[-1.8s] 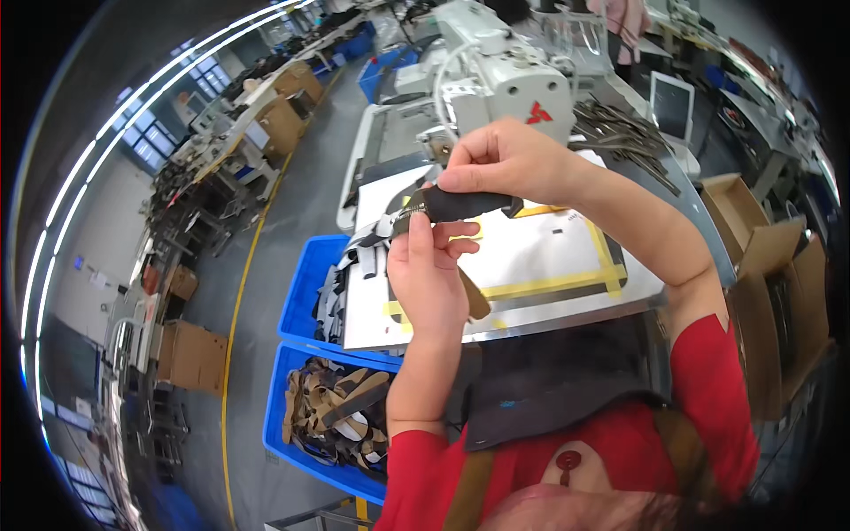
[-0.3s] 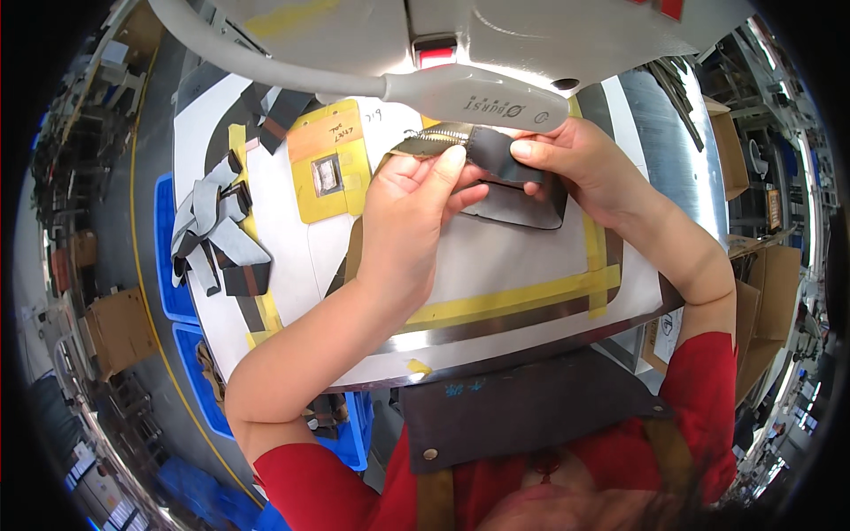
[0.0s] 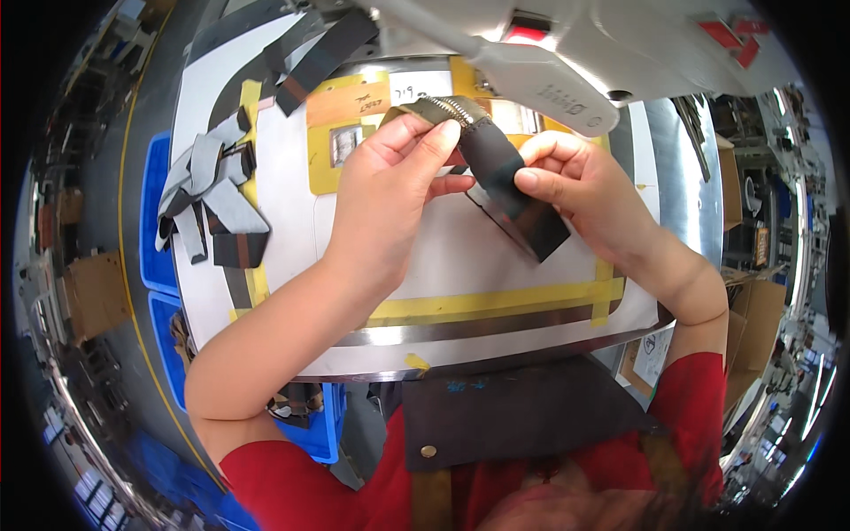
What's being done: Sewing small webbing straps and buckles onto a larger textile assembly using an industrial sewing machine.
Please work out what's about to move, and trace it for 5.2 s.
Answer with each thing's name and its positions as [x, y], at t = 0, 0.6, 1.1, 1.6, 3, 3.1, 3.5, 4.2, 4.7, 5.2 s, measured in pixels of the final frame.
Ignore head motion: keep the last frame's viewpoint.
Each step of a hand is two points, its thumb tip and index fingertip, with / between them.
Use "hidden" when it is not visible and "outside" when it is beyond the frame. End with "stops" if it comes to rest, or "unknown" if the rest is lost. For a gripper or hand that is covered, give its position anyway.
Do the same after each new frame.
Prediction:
zipper strap assembly with black webbing: [475, 130] [456, 131] [568, 265] [585, 196] [585, 129] [582, 129] [608, 118] [674, 174] stops
left hand: [453, 121]/[466, 127] [434, 133]/[445, 139] [573, 310]/[569, 263] [518, 209]/[512, 185] [519, 223]/[540, 157] [517, 221]/[536, 155] [528, 210]/[528, 141] [534, 204]/[532, 113] [522, 202]/[520, 135] [518, 195]/[524, 132]
right hand: [515, 175]/[504, 169] [489, 182]/[492, 178] [635, 274]/[622, 230] [646, 173]/[648, 145] [571, 126]/[576, 115] [569, 129]/[575, 119] [588, 108]/[593, 91] [554, 118]/[558, 108] [571, 120]/[575, 111] [566, 141]/[571, 116]

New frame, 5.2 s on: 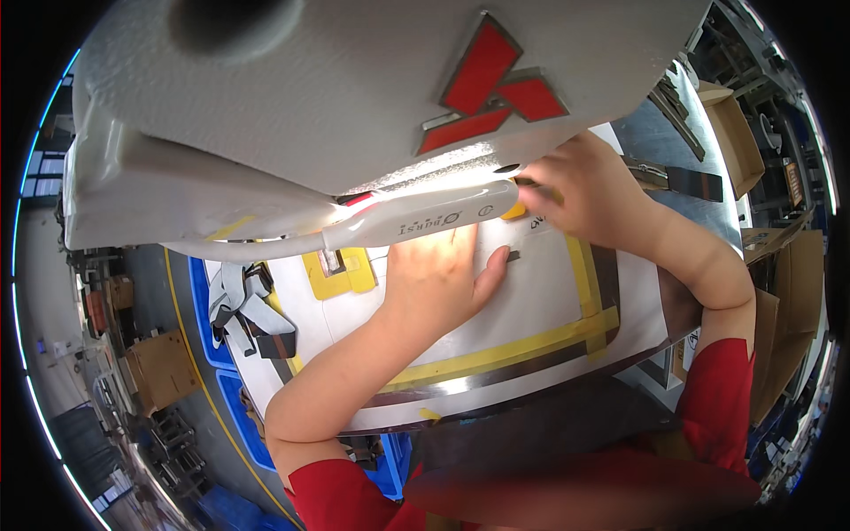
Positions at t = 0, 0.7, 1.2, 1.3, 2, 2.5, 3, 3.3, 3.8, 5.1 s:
zipper strap assembly with black webbing: [651, 177] [519, 176] [501, 266] [438, 280] [441, 280] [460, 306] [459, 290] [476, 293] [479, 291] [480, 287]
left hand: [496, 252]/[483, 192] [673, 225]/[681, 214] [456, 299]/[503, 283] [392, 304]/[428, 281] [305, 402]/[296, 380] [434, 226]/[423, 211] [436, 207]/[427, 184] [465, 242]/[472, 202] [476, 246]/[475, 199] [473, 240]/[463, 198]
right hand: [523, 190]/[518, 164] [512, 184]/[492, 168] [525, 189]/[513, 175] [512, 192]/[505, 179] [535, 180]/[511, 172] [528, 180]/[502, 174] [508, 220]/[492, 186] [508, 222]/[493, 185] [516, 215]/[498, 186] [516, 213]/[505, 176]

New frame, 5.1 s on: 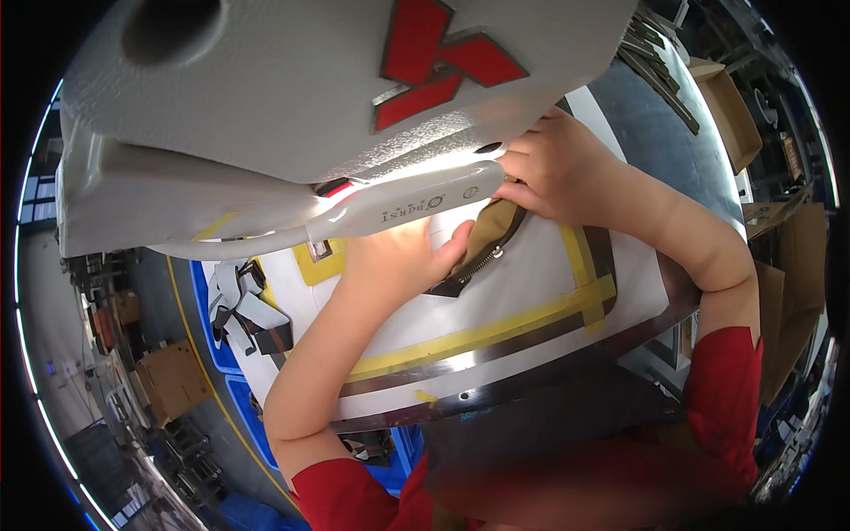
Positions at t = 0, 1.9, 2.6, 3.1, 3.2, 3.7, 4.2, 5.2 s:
zipper strap assembly with black webbing: [467, 269] [302, 467] stops
stack of tan fabric strips: hidden [266, 426] [266, 426] [266, 426] [266, 426] [266, 426] [273, 416] [283, 404]
left hand: [459, 224]/[445, 182] [290, 423]/[278, 426] [325, 397]/[324, 398] [323, 404]/[337, 404] [323, 404]/[337, 401] [319, 392]/[324, 395] [303, 389]/[296, 389] [294, 399]/[285, 399]
right hand: [500, 193]/[485, 156] [426, 369]/[407, 376] [381, 364]/[368, 378] [391, 364]/[375, 377] [390, 365]/[373, 378] stops

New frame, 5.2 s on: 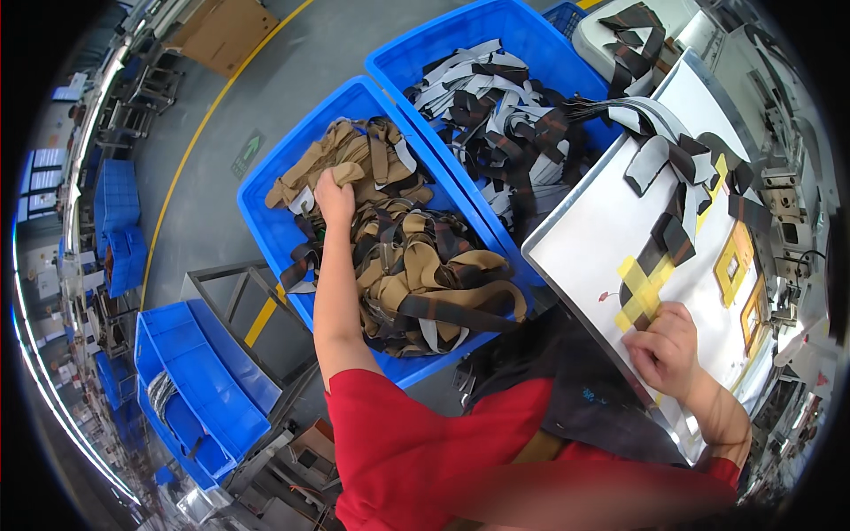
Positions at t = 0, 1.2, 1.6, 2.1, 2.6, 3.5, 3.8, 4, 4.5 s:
stack of tan fabric strips: [345, 174] [733, 395] [717, 413] [702, 402] [690, 385] [688, 407] stops
tan fabric strip: hidden hidden hidden hidden [706, 428] [725, 359] [725, 362] [728, 366] [742, 372]
left hand: [343, 180]/[334, 169] [691, 372]/[703, 343] [674, 373]/[702, 358] [678, 365]/[695, 349] [676, 366]/[692, 356] [719, 358]/[718, 349] [718, 339]/[709, 338] [717, 338]/[709, 335] [722, 323]/[730, 324]
right hand: [633, 342]/[629, 339] [711, 387]/[735, 352] [703, 416]/[723, 397] [674, 431]/[694, 415] [712, 436]/[709, 430] [725, 376]/[725, 364] [732, 386]/[737, 372] [737, 390]/[743, 378] [745, 402]/[753, 398]

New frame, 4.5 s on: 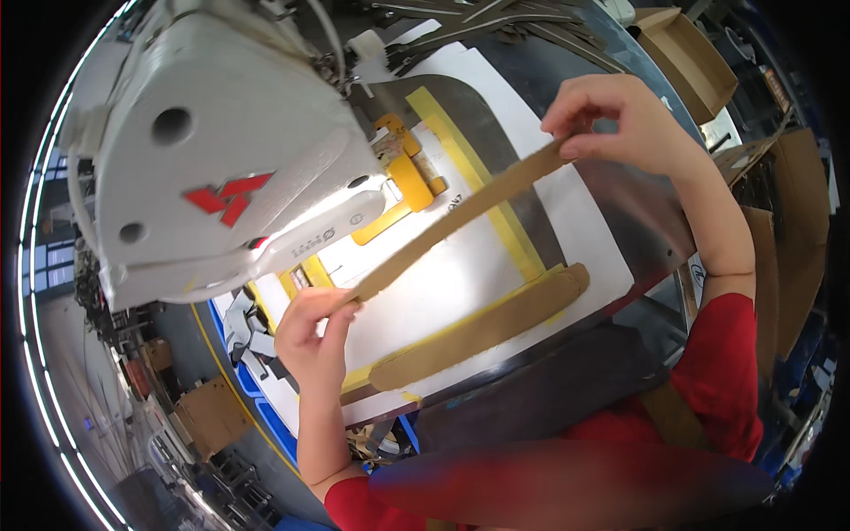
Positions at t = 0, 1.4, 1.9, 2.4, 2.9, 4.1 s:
tan fabric strip: [458, 216] [296, 428] [420, 378] [613, 59] hidden hidden
left hand: [355, 300]/[348, 297] [236, 447]/[249, 475] [337, 353]/[339, 394] [487, 268]/[510, 264] [385, 294]/[390, 284] [354, 314]/[357, 307]
right hand: [567, 151]/[558, 133] [540, 256]/[542, 305] [462, 348]/[383, 335] [637, 66]/[635, 62] [678, 54]/[678, 44] [645, 89]/[648, 88]

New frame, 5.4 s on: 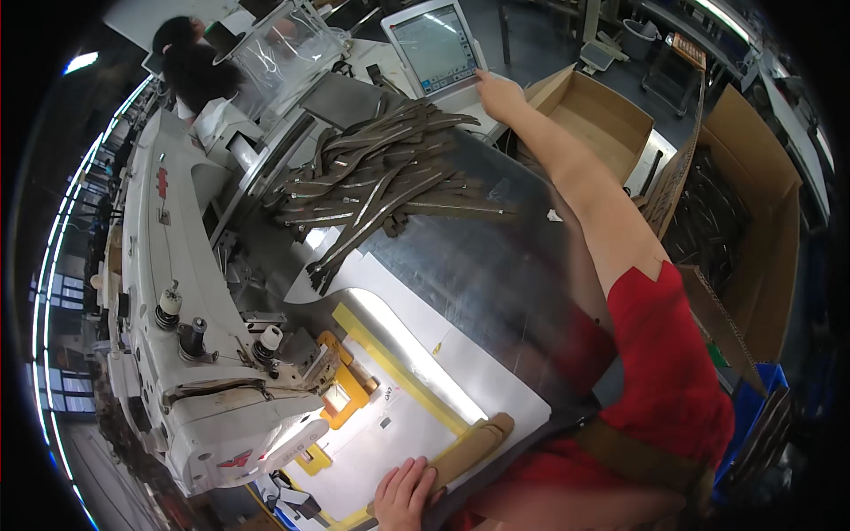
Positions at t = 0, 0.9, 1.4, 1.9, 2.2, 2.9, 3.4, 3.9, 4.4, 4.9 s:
tan fabric strip: hidden hidden hidden [422, 465] [414, 434] [416, 373] [434, 363] [387, 341] [402, 322] [406, 318]
left hand: [440, 487]/[430, 468] [441, 482]/[439, 459] [438, 489]/[418, 466] [431, 487]/[405, 445] [411, 454]/[407, 431] [390, 414]/[381, 398] [402, 416]/[367, 387] [394, 407]/[362, 386] [393, 407]/[360, 386] [395, 409]/[370, 394]
right hand: [489, 96]/[482, 87] [435, 72]/[443, 72] [481, 457]/[477, 451] [456, 450]/[443, 453] [437, 424]/[427, 412] [406, 394]/[412, 382] [370, 352]/[377, 341] [396, 330]/[414, 298] [342, 248]/[341, 240] [334, 148]/[341, 142]

